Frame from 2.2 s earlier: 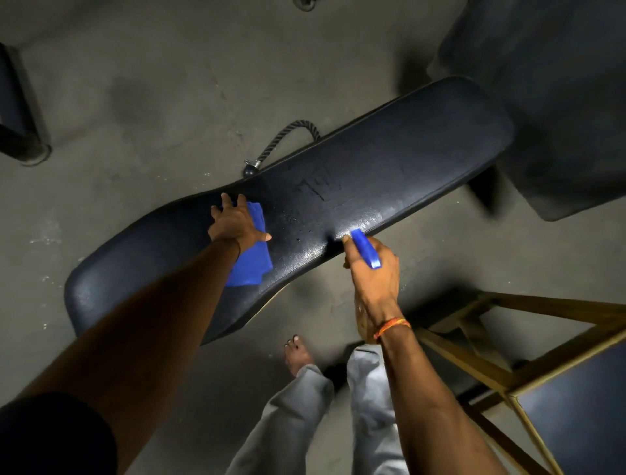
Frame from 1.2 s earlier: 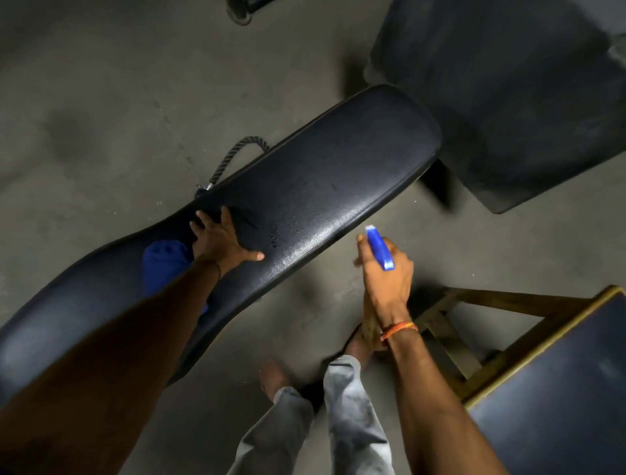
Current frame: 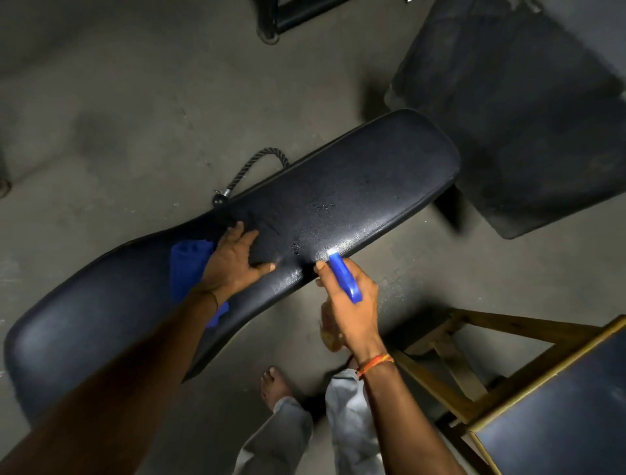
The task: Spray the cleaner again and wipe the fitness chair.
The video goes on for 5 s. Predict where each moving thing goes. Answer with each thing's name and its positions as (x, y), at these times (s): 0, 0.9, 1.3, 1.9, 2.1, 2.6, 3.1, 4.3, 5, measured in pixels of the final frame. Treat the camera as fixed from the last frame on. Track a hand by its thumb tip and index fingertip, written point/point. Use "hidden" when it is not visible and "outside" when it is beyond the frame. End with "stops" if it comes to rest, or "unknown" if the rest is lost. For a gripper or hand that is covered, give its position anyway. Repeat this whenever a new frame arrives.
spray bottle with blue nozzle: (341, 294) (213, 287) (102, 277) (84, 294) (89, 292) (96, 298) stops
folded blue towel: (193, 276) (193, 276) (193, 276) (193, 276) (193, 276) (232, 274) (225, 229) (281, 237) (282, 188)
left hand: (275, 267)/(256, 227) (262, 324)/(234, 293) (179, 310)/(149, 283) (150, 310)/(95, 285) (154, 308)/(108, 292) (204, 340)/(188, 318) (206, 276)/(188, 253) (237, 232)/(214, 213) (235, 229)/(215, 210)
right hand: (320, 263)/(327, 281) (231, 269)/(241, 255) (254, 273)/(245, 269) (227, 292)/(219, 286) (208, 296)/(202, 283) (244, 281)/(228, 260) (211, 235)/(208, 207) (274, 248)/(272, 219) (272, 193)/(273, 167)

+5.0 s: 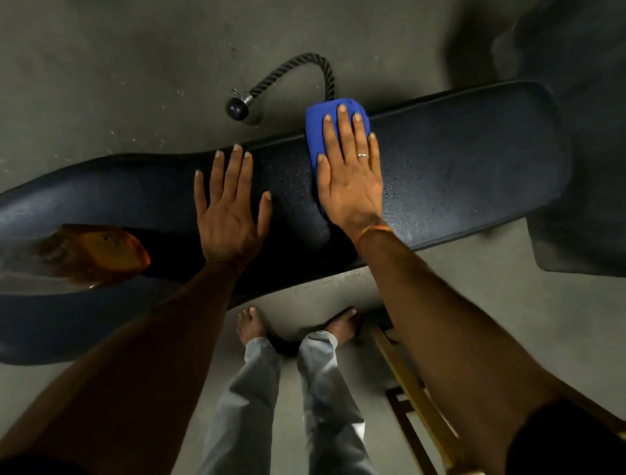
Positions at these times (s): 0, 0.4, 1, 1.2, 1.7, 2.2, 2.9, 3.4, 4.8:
folded blue towel: (338, 152) (363, 172) (389, 133) (382, 179) (396, 171) (440, 165) (463, 167) (479, 171) (542, 113)
left hand: (263, 191)/(241, 155) (261, 191)/(238, 155) (262, 193)/(240, 154) (261, 192)/(240, 154) (293, 181)/(272, 141) (386, 149)/(374, 109) (383, 152)/(372, 112) (384, 150)/(375, 112) (448, 129)/(431, 93)
right hand: (326, 156)/(337, 117) (343, 176)/(354, 156) (370, 131)/(381, 95) (362, 184)/(378, 147) (374, 164)/(396, 129) (422, 160)/(442, 128) (447, 158)/(465, 127) (465, 163)/(484, 130) (539, 99)/(555, 81)

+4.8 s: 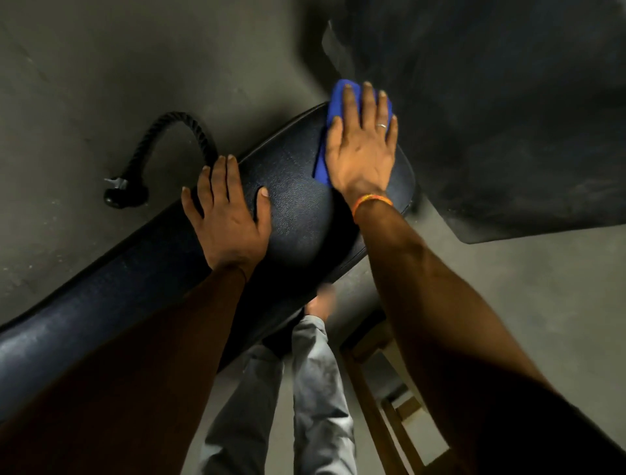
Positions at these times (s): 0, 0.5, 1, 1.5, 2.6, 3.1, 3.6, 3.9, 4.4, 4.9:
folded blue towel: (352, 132) (351, 215) (310, 233) (313, 188) (285, 178) (235, 218) (181, 265) (157, 346) (99, 383) (58, 428)
left hand: (258, 191)/(226, 160) (258, 189)/(224, 159) (248, 192)/(229, 162) (330, 171)/(314, 131) (307, 164)/(284, 124) (250, 203)/(220, 168) (201, 250)/(171, 212) (194, 346)/(164, 310) (136, 374)/(95, 345) (97, 411)/(51, 392)
right hand: (339, 122)/(354, 93) (342, 215)/(368, 185) (356, 205)/(350, 171) (370, 189)/(371, 146) (346, 184)/(369, 148) (300, 211)/(316, 172) (245, 252)/(256, 210) (230, 262)/(246, 222) (172, 316)/(172, 274) (134, 356)/(122, 320)

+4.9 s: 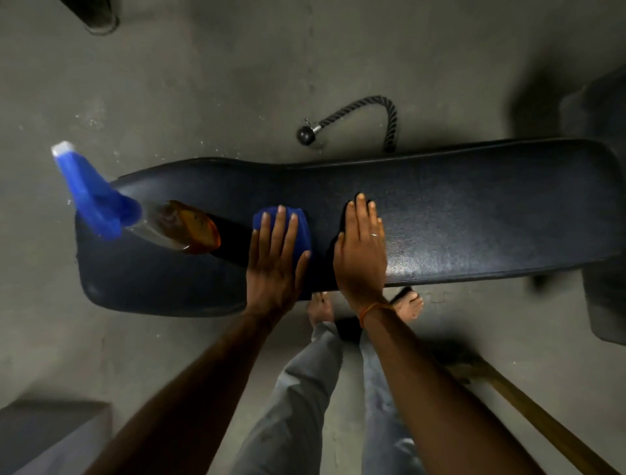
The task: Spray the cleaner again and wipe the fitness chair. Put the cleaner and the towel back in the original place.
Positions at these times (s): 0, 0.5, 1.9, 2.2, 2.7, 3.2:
spray bottle with blue nozzle: (139, 214) (139, 214) outside outside outside outside
folded blue towel: (283, 245) (275, 262) outside outside outside outside
left hand: (302, 253)/(287, 221) (233, 273)/(207, 257) outside outside outside outside
right hand: (346, 233)/(355, 204) (280, 262)/(300, 249) outside outside outside outside

